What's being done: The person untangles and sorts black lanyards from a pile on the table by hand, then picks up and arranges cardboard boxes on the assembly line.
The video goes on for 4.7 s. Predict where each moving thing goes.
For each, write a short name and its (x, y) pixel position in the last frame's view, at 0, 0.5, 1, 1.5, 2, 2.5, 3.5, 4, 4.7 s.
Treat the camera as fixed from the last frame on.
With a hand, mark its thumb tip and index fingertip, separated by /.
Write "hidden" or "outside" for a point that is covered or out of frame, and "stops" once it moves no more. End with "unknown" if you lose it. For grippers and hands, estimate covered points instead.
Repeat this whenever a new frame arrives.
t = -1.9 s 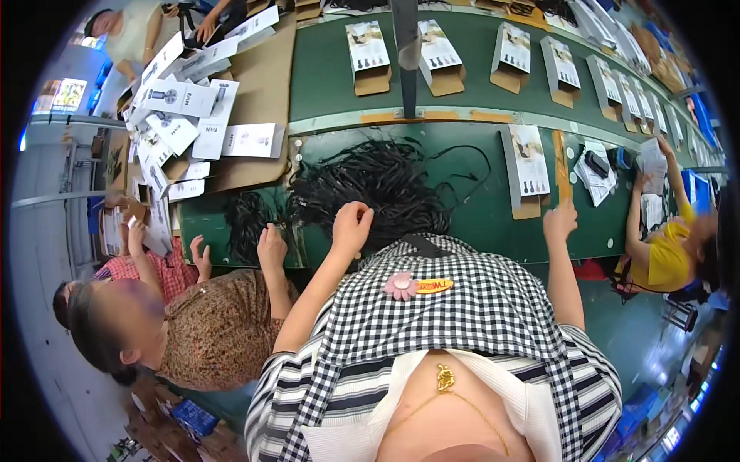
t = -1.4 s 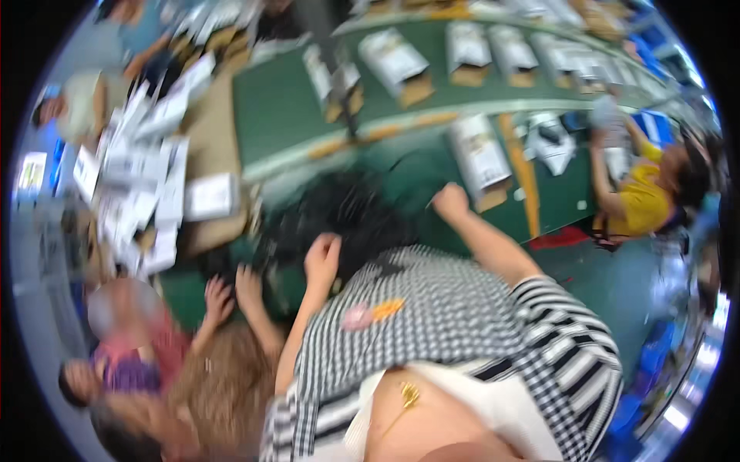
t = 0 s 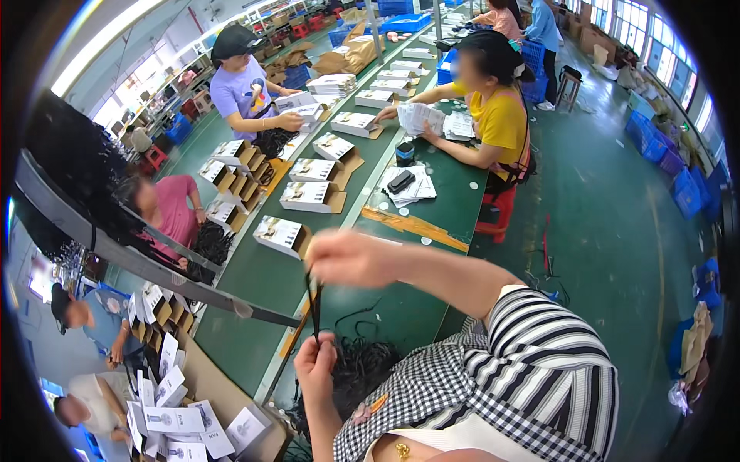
white cardboard fan box: (247, 427) (247, 427) (247, 427) (247, 427) (251, 417) (257, 401) (364, 283) stops
black lanyard: (314, 306) (299, 362) (262, 429) outside outside (216, 449) hidden hidden hidden
black lanyard: hidden hidden hidden hidden hidden hidden hidden (325, 346) (284, 371)
left hand: (327, 342)/(328, 337) (299, 355)/(299, 352) (289, 402)/(288, 393) (294, 441)/(304, 444) outside (228, 444)/(242, 436) (316, 405)/(315, 402) (316, 381)/(311, 377) (250, 367)/(260, 366)
right hand: (322, 274)/(323, 272) (306, 361)/(275, 333) (317, 407)/(268, 368) (302, 446)/(305, 439) (243, 450)/(234, 444) (268, 397)/(264, 394) (349, 324)/(344, 317) (328, 333)/(328, 331) (310, 401)/(293, 388)

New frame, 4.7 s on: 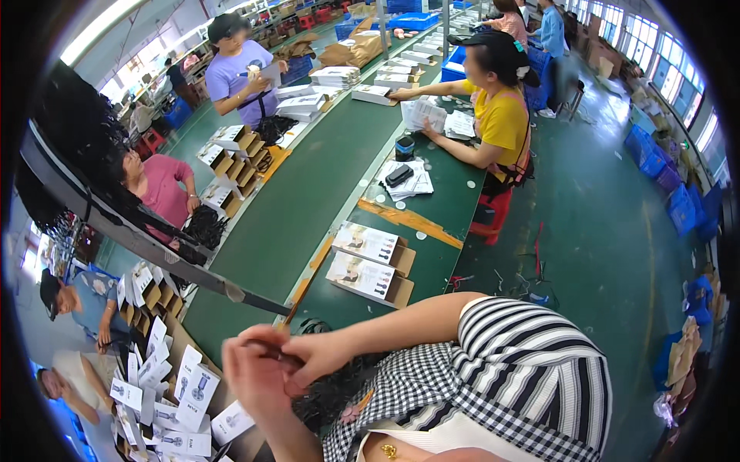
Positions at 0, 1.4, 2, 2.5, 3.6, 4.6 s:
white cardboard fan box: (235, 420) (227, 425) (283, 364) (355, 299) (366, 242) (359, 240)
black lanyard: (277, 356) (294, 451) (233, 421) hidden hidden hidden
left hand: (242, 349)/(252, 349) (291, 444)/(295, 449) (199, 416)/(212, 412) (369, 310)/(345, 289) (333, 381)/(317, 378) (323, 347)/(317, 344)
right hand: (303, 389)/(285, 375) (249, 423)/(232, 404) (325, 374)/(280, 349) (374, 320)/(362, 270) (409, 228)/(404, 220) (279, 290)/(284, 292)

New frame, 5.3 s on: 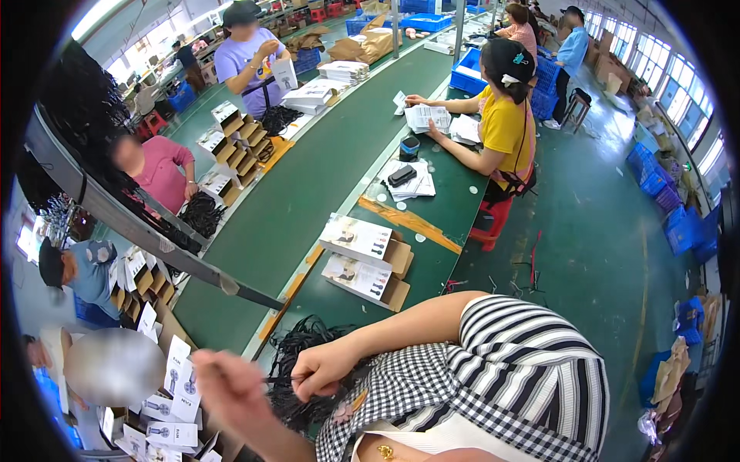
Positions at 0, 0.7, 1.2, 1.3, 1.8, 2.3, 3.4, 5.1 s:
white cardboard fan box: (188, 393) (188, 393) (188, 393) (188, 393) (188, 393) (195, 405) (357, 301) (337, 272)
black lanyard: (273, 379) (265, 379) (281, 398) (278, 425) outside outside hidden hidden
left hand: (210, 373)/(223, 379) (243, 380)/(252, 376) (225, 389)/(240, 392) (229, 395)/(238, 398) (250, 457)/outside outside (340, 309)/(341, 304) (291, 378)/(292, 382)
right hand: (308, 394)/(308, 393) (296, 377)/(295, 375) (280, 390)/(271, 391) (286, 415)/(292, 420) (221, 416)/(209, 402) (215, 402)/(181, 388) (378, 316)/(369, 277) (341, 286)/(315, 264)

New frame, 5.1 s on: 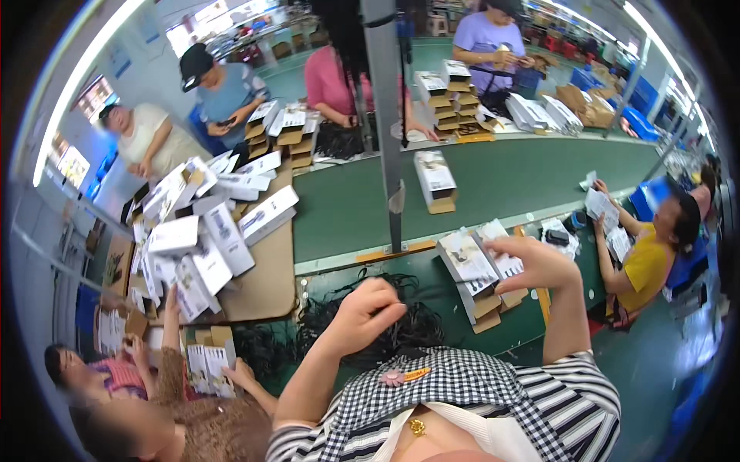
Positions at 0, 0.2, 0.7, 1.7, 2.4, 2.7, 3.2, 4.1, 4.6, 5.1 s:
white cardboard fan box: (503, 260) (503, 260) (503, 260) (503, 260) (503, 260) (503, 260) (501, 237) (544, 137) stops
white cardboard fan box: (467, 263) (467, 263) (467, 263) (467, 263) (467, 263) (467, 263) (467, 263) (459, 243) (427, 189) (427, 169)
white cardboard fan box: hidden (244, 254) (244, 254) (354, 257) (489, 197) (491, 137) stops
black lanyard: hidden hidden (304, 320) (382, 281) hidden hidden hidden hidden hidden hidden
left hand: (399, 302)/(394, 306) (389, 268)/(397, 278) (306, 313)/(311, 334) (373, 256)/(382, 263) (434, 291)/(438, 295) (398, 299)/(402, 303) (421, 291)/(424, 295) (408, 292)/(412, 296) (393, 306)/(397, 309) (393, 303)/(397, 307)
right hand: (498, 273)/(490, 242) (411, 313)/(380, 288) (322, 286)/(319, 277) (400, 267)/(400, 270) (498, 213)/(489, 213) (486, 228)/(502, 212) (501, 260)/(516, 235) (455, 273)/(471, 239) (428, 223)/(439, 195) (422, 193)/(439, 174)

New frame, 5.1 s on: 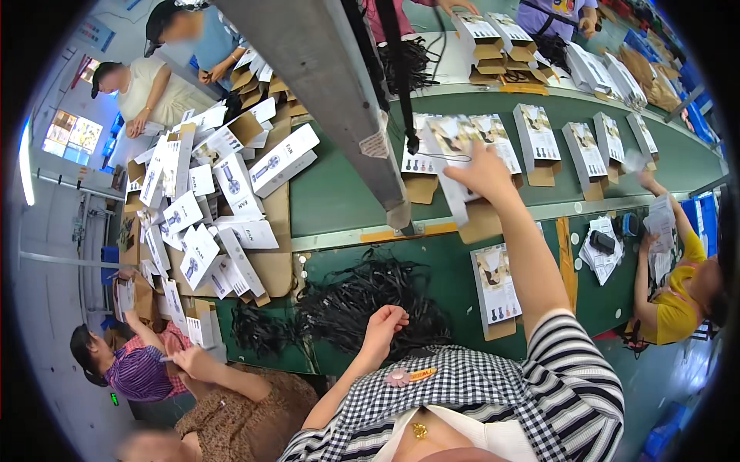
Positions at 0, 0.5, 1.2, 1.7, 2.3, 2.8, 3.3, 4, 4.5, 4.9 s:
white cardboard fan box: (540, 256) (540, 256) (545, 238) (438, 156) (606, 140) stops
white cardboard fan box: (495, 286) (495, 286) (495, 286) (495, 286) (501, 283) (507, 210) (413, 123) (435, 191) stops
white cardboard fan box: (457, 162) (613, 183) stops
left hand: (400, 311)/(404, 314) (395, 307)/(399, 312) (410, 314)/(414, 318) (400, 310)/(404, 314) (413, 314)/(415, 318) (415, 312)/(418, 317) (404, 317)/(408, 321) (386, 357)/(387, 359) (365, 327)/(364, 322) (368, 337)/(370, 337)
right hand: (449, 174)/(474, 145) (456, 200)/(483, 173) (522, 244)/(551, 217) (425, 172)/(451, 149) (480, 306)/(511, 272) (482, 233)/(512, 199) (384, 140)/(414, 117) (413, 313)/(416, 309) (399, 298)/(403, 293) (430, 332)/(433, 326)

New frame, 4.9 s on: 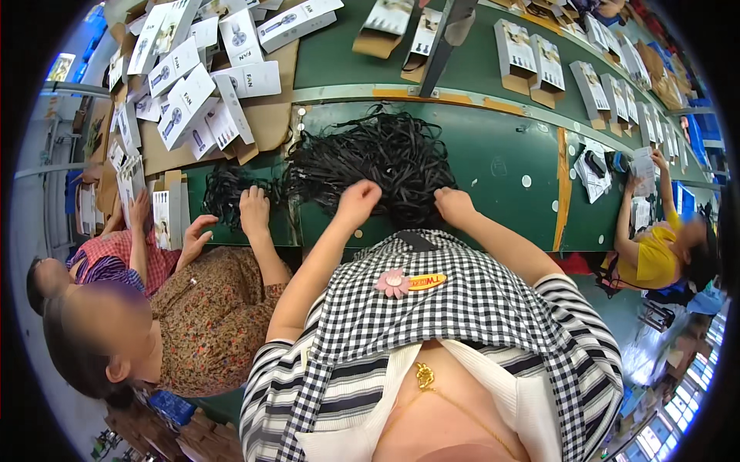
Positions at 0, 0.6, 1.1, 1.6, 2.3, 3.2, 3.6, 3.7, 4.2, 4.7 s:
white cardboard fan box: (249, 80) (249, 80) (249, 80) (249, 80) (249, 80) (263, 79) (277, 117) (347, 126) (519, 165) (516, 35)
black lanyard: hidden hidden hidden (464, 152) (465, 164) (272, 206) (248, 169) (271, 158) hidden hidden
left hand: (380, 195)/(380, 196) (396, 187)/(394, 181) (453, 158)/(451, 167) (414, 176)/(413, 175) (463, 169)/(466, 168) (279, 192)/(278, 197) (247, 159)/(266, 145) (230, 144)/(284, 126) (491, 172)/(491, 149) (407, 179)/(411, 178)
right hand: (439, 201)/(443, 195) (449, 136)/(451, 135) (567, 134)/(556, 132) (444, 179)/(445, 178) (522, 172)/(540, 109) (301, 75)/(280, 62) (330, 93)/(320, 86) (369, 114)/(370, 106) (556, 173)/(544, 167) (515, 68)/(510, 70)

